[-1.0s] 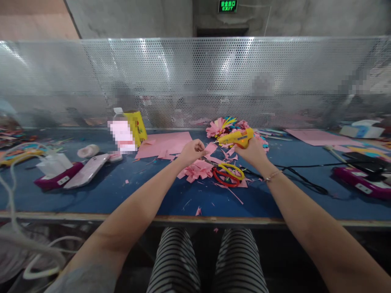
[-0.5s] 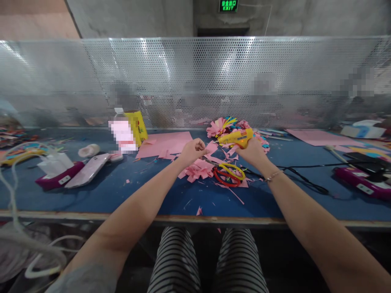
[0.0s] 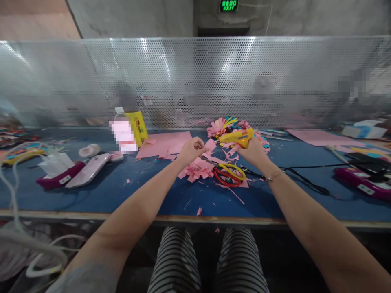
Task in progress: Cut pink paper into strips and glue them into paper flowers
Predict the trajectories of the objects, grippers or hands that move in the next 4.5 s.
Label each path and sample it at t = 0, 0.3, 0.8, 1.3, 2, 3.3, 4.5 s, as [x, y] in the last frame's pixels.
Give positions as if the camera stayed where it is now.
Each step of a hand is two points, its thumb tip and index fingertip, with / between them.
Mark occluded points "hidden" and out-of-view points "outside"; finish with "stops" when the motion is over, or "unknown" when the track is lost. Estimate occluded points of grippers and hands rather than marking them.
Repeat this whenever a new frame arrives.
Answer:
yellow hot glue gun: [239, 137] [240, 136] [240, 135] [241, 135] [239, 137] [233, 143] [232, 146]
right hand: [237, 146]/[237, 142] [238, 145]/[237, 141] [239, 146]/[236, 139] [240, 145]/[238, 140] [235, 146]/[239, 142] [233, 151]/[233, 147] [233, 154]/[232, 150]

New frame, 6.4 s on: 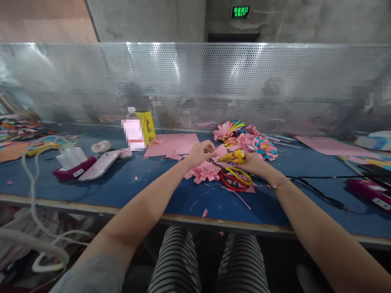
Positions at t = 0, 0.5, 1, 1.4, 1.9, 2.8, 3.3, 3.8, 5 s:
small pink paper piece: [220, 151] [218, 151] [218, 148] [222, 146] [225, 149] [228, 149] [226, 152] [228, 149] [229, 155]
left hand: [219, 155]/[213, 151] [217, 154]/[212, 151] [217, 150]/[210, 147] [221, 150]/[212, 148] [223, 152]/[215, 152] [215, 145]/[210, 150] [220, 155]/[217, 155] [212, 148]/[210, 153] [197, 144]/[195, 144]

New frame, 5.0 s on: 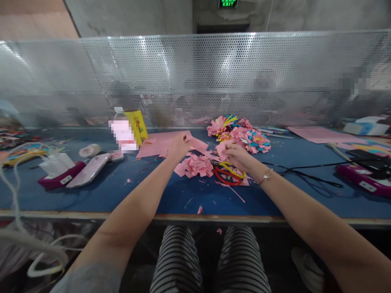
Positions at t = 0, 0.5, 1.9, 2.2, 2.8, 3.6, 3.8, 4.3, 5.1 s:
small pink paper piece: [222, 151] [222, 150] [226, 146] [224, 147] [220, 153] [219, 156] [219, 158] [219, 161] [218, 161]
pink paper flower: [198, 166] [198, 169] [202, 158] [202, 157] [202, 153] [203, 153] [203, 155] [203, 157] [203, 158]
left hand: [190, 141]/[187, 142] [204, 163]/[201, 160] [201, 150]/[206, 146] [202, 151]/[205, 143] [199, 147]/[196, 138] [199, 147]/[197, 140] [200, 148]/[198, 141] [202, 151]/[200, 143] [202, 150]/[200, 144]
right hand: [221, 154]/[224, 152] [221, 154]/[226, 152] [225, 149]/[230, 147] [224, 150]/[228, 149] [220, 156]/[223, 152] [219, 159]/[221, 156] [218, 160]/[218, 158] stops

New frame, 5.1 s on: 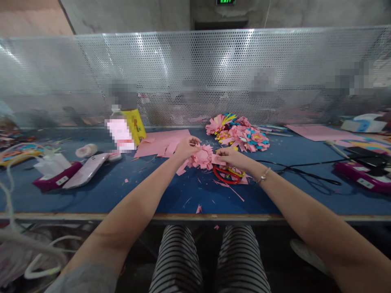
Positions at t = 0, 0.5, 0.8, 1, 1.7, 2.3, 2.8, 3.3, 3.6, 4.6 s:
left hand: [201, 149]/[199, 143] [202, 150]/[200, 143] [202, 150]/[201, 144] [202, 151]/[201, 145] [202, 152]/[202, 147] [203, 151]/[203, 147] [204, 151]/[204, 148] [204, 151]/[205, 147] [204, 151]/[204, 147] [196, 143]/[196, 140]

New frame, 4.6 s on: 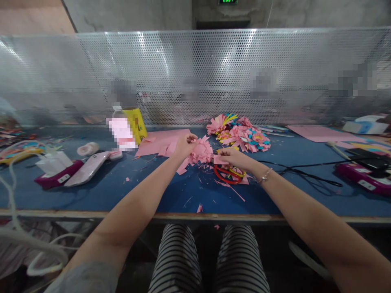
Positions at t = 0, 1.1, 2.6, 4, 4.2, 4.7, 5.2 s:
pink paper flower: [201, 151] [205, 142] [209, 144] [208, 143] [208, 143] [209, 143] [209, 148]
left hand: [196, 143]/[197, 139] [200, 140]/[197, 131] [202, 141]/[201, 132] [200, 141]/[198, 132] [199, 140]/[198, 132] [200, 140]/[199, 132] [202, 142]/[201, 136]
right hand: [218, 160]/[220, 159] [219, 157]/[218, 155] [216, 157]/[219, 149] [217, 154]/[215, 145] [218, 154]/[216, 145] [218, 153]/[219, 144] [222, 142]/[222, 145]

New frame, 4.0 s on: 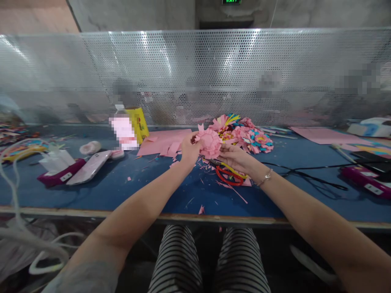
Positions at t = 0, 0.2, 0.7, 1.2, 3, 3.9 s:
pink paper flower: [210, 143] [211, 143] [211, 143] [212, 148] [218, 144] [218, 147]
left hand: [202, 141]/[201, 132] [201, 140]/[200, 132] [203, 141]/[202, 132] [205, 143]/[204, 136] [213, 147]/[209, 142] [214, 146]/[211, 141]
right hand: [220, 155]/[218, 146] [220, 154]/[219, 146] [220, 154]/[221, 145] [225, 143]/[225, 145] [225, 149]/[230, 144] [223, 151]/[227, 146]

